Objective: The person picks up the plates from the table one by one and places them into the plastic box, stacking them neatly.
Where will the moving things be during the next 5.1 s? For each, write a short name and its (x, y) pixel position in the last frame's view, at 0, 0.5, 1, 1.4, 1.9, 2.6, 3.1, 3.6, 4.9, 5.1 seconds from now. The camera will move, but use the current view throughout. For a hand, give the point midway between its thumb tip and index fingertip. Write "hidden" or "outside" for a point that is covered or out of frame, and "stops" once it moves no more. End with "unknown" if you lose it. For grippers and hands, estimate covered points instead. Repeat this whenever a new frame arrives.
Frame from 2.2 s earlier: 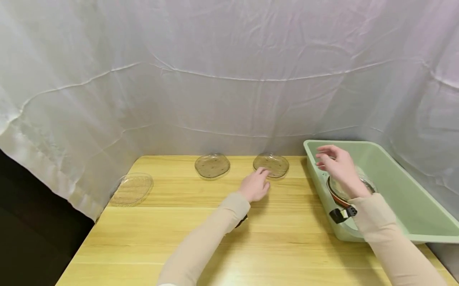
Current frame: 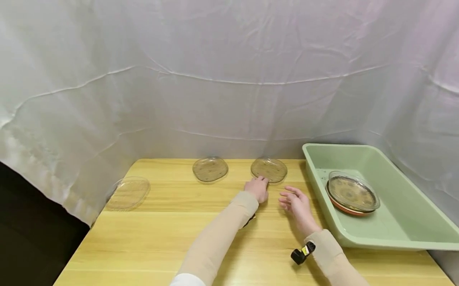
smoky clear plate with dots: (269, 169) (268, 173) (265, 179) (262, 184) (259, 189) (258, 190) (260, 189) (259, 189) (253, 195) (251, 195)
left hand: (269, 185) (268, 188) (261, 192) (257, 193) (247, 198) (242, 184) (246, 194) (243, 193) (239, 185) (237, 184)
right hand: (288, 192) (287, 186) (284, 185) (283, 184) (279, 184) (280, 181) (282, 181) (280, 183) stops

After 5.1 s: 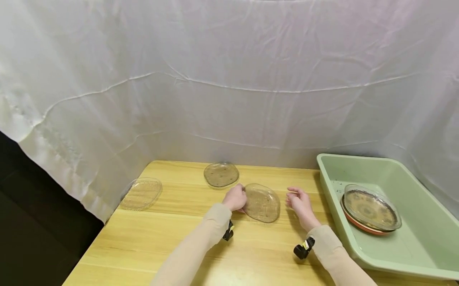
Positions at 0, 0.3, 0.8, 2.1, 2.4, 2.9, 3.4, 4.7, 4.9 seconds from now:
smoky clear plate with dots: (261, 203) (258, 200) (261, 193) (271, 190) (273, 190) (277, 190) (285, 185) (341, 173) (349, 174)
left hand: (247, 191) (244, 190) (244, 184) (255, 178) (256, 178) (256, 177) (259, 178) (300, 186) (310, 191)
right hand: (290, 193) (288, 192) (287, 186) (289, 185) (291, 186) (296, 186) (308, 184) (363, 172) (374, 173)

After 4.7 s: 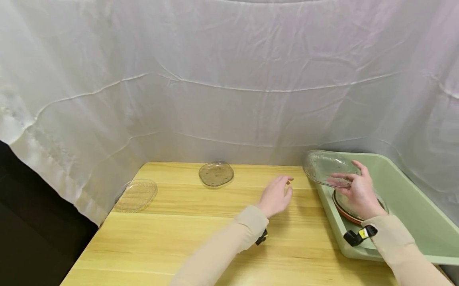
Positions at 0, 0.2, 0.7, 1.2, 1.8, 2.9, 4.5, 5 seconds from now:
smoky clear plate with dots: (331, 168) (340, 169) (356, 170) (366, 177) (365, 187) (362, 196) hidden hidden
left hand: (293, 182) (303, 187) (327, 199) (343, 214) stops
right hand: (352, 167) (362, 168) (382, 172) (390, 179) (391, 186) (390, 192) unknown

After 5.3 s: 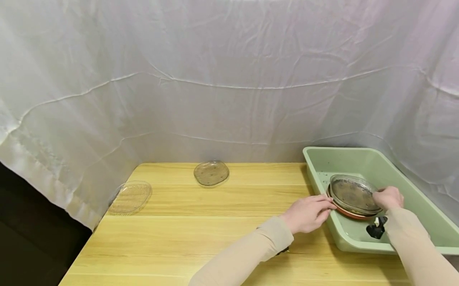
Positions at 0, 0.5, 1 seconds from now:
left hand: (335, 209) (320, 202) (280, 189)

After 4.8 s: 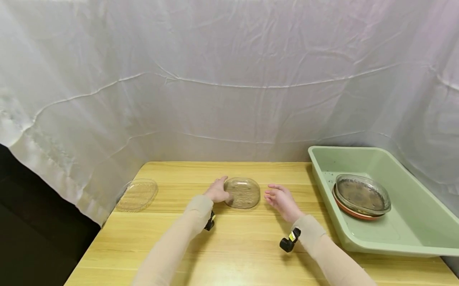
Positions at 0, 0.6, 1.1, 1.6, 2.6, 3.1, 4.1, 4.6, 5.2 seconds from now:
smoky clear ribbed plate: (242, 193) (242, 193) (244, 194) (246, 194) (248, 191) (252, 180) (263, 182) (266, 184) (267, 189)
left hand: (231, 186) (230, 189) (230, 187) (233, 184) (233, 181) (237, 171) (248, 170) (251, 173) (248, 177)
right hand: (269, 190) (269, 189) (270, 188) (271, 190) (276, 191) (277, 184) (282, 173) (283, 177) (285, 182)

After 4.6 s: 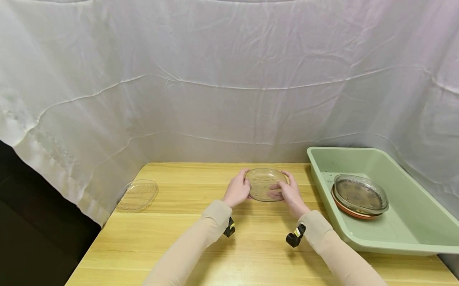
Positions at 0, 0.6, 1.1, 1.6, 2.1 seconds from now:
smoky clear ribbed plate: (265, 184) (266, 189) (271, 187) (277, 179) (292, 168)
left hand: (250, 173) (247, 177) (244, 180) (248, 182) (260, 179)
right hand: (282, 177) (284, 182) (288, 181) (295, 173) (311, 164)

